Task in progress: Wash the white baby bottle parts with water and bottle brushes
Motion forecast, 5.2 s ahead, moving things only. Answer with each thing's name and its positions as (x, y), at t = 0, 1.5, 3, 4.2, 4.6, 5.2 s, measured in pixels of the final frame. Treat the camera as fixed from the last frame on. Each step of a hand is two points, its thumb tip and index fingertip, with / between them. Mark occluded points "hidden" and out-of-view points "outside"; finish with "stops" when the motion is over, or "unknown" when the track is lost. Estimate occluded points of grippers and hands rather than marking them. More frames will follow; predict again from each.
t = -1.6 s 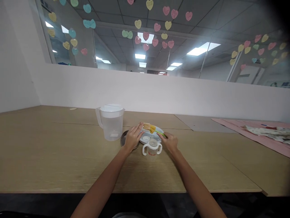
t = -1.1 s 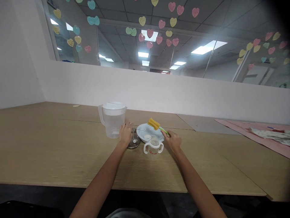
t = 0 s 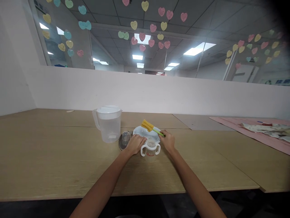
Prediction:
yellow sponge brush with green handle: (153, 128) (155, 130) (154, 132) (158, 129) stops
left hand: (146, 139)/(145, 142) (139, 132)/(139, 127) (140, 132)/(140, 129) (127, 134)/(131, 136) (129, 136)/(130, 140) (132, 134)/(135, 135)
right hand: (158, 132)/(159, 134) (160, 131)/(161, 140) (162, 131)/(163, 140) (168, 134)/(166, 135) (167, 134)/(165, 134) (168, 128)/(169, 128)

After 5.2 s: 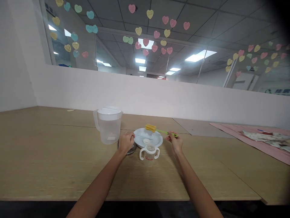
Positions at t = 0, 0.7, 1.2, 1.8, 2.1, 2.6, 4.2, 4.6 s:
yellow sponge brush with green handle: (159, 131) (160, 134) (158, 138) (160, 134) (159, 134) (159, 133) (158, 134) (156, 135)
white bottle collar ring: (147, 141) (147, 141) (145, 137) (143, 132) (142, 132) (142, 134) (142, 134) (132, 132)
left hand: (132, 137)/(134, 138) (142, 140)/(142, 137) (144, 142)/(146, 143) (143, 138)/(143, 137) (142, 137)/(142, 135) (142, 138)/(141, 131) (142, 138)/(142, 130) (135, 133)/(131, 130)
right hand: (168, 132)/(169, 132) (167, 132)/(166, 133) (167, 132)/(166, 138) (172, 132)/(170, 135) (170, 131)/(168, 134) (172, 131)/(170, 134) (168, 131)/(167, 134) (168, 131)/(167, 135)

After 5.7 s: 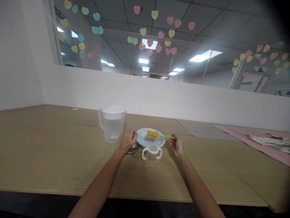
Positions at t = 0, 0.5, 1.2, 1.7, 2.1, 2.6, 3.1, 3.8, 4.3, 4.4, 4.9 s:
yellow sponge brush with green handle: (161, 136) (165, 133) (159, 135) (161, 135) (166, 138) (164, 137) (166, 147) stops
clear baby bottle with white handles: (152, 153) (155, 151) (135, 134) (135, 132) (145, 139) (156, 156) stops
thin wire straw brush: hidden hidden hidden hidden hidden hidden hidden (148, 123) (156, 116) (156, 115) (152, 117)
left hand: (137, 135)/(136, 135) (158, 152)/(153, 138) (141, 136)/(142, 129) (139, 135)/(145, 130) (147, 139)/(138, 127) (160, 158)/(158, 144) (132, 138)/(132, 139) (133, 142)/(134, 139) (131, 136)/(129, 137) (129, 134)/(128, 136) (143, 136)/(146, 134)
right hand: (173, 133)/(171, 136) (176, 133)/(175, 136) (169, 133)/(165, 135) (175, 132)/(172, 135) (170, 140)/(168, 139) (167, 145)/(166, 144) (148, 141)/(147, 140) (148, 126)/(147, 125) (155, 118)/(156, 116) (155, 118)/(155, 113) (152, 118)/(151, 118)

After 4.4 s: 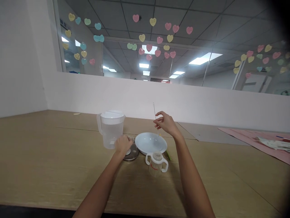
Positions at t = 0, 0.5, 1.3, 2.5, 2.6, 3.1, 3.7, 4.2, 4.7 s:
thin wire straw brush: (156, 119) (153, 121) (148, 126) (143, 133) (143, 135) hidden hidden (144, 132) (148, 128)
left hand: (129, 139)/(128, 142) (143, 141)/(146, 139) (145, 143)/(147, 141) (145, 143)/(149, 146) (145, 142)/(148, 145) (147, 141)/(147, 144) (143, 138)/(143, 138) (144, 139)/(145, 141) (145, 139)/(146, 141)
right hand: (155, 122)/(155, 117) (152, 122)/(151, 122) (150, 130)/(145, 130) (141, 127)/(143, 135) (141, 130)/(143, 137) (141, 134)/(143, 137) (141, 132)/(143, 135) (143, 123)/(145, 127) (150, 116)/(153, 122)

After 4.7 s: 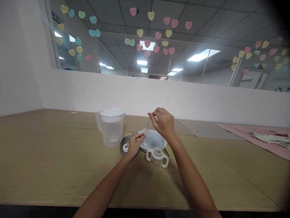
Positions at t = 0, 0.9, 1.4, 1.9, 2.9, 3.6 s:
clear silicone nipple: (144, 139) (141, 134) (141, 134) (141, 136) (143, 137) (136, 136)
thin wire straw brush: (148, 125) (153, 131) (154, 134) (152, 134) (147, 135) (151, 141)
left hand: (145, 136)/(146, 138) (143, 137)/(143, 135) (142, 136)/(142, 136) (144, 137)/(143, 137) (145, 138)/(144, 138) (138, 135)/(140, 136)
right hand: (150, 113)/(152, 119) (163, 124)/(162, 126) (164, 133)/(164, 135) unknown

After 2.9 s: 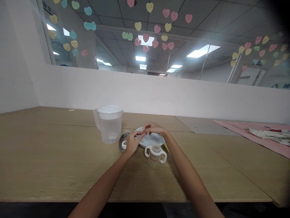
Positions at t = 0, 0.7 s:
clear silicone nipple: (142, 134) (135, 133)
thin wire straw brush: (146, 131) (150, 138)
left hand: (144, 135)/(143, 134) (136, 131)/(139, 133)
right hand: (143, 133)/(143, 133) (154, 139)/(153, 138)

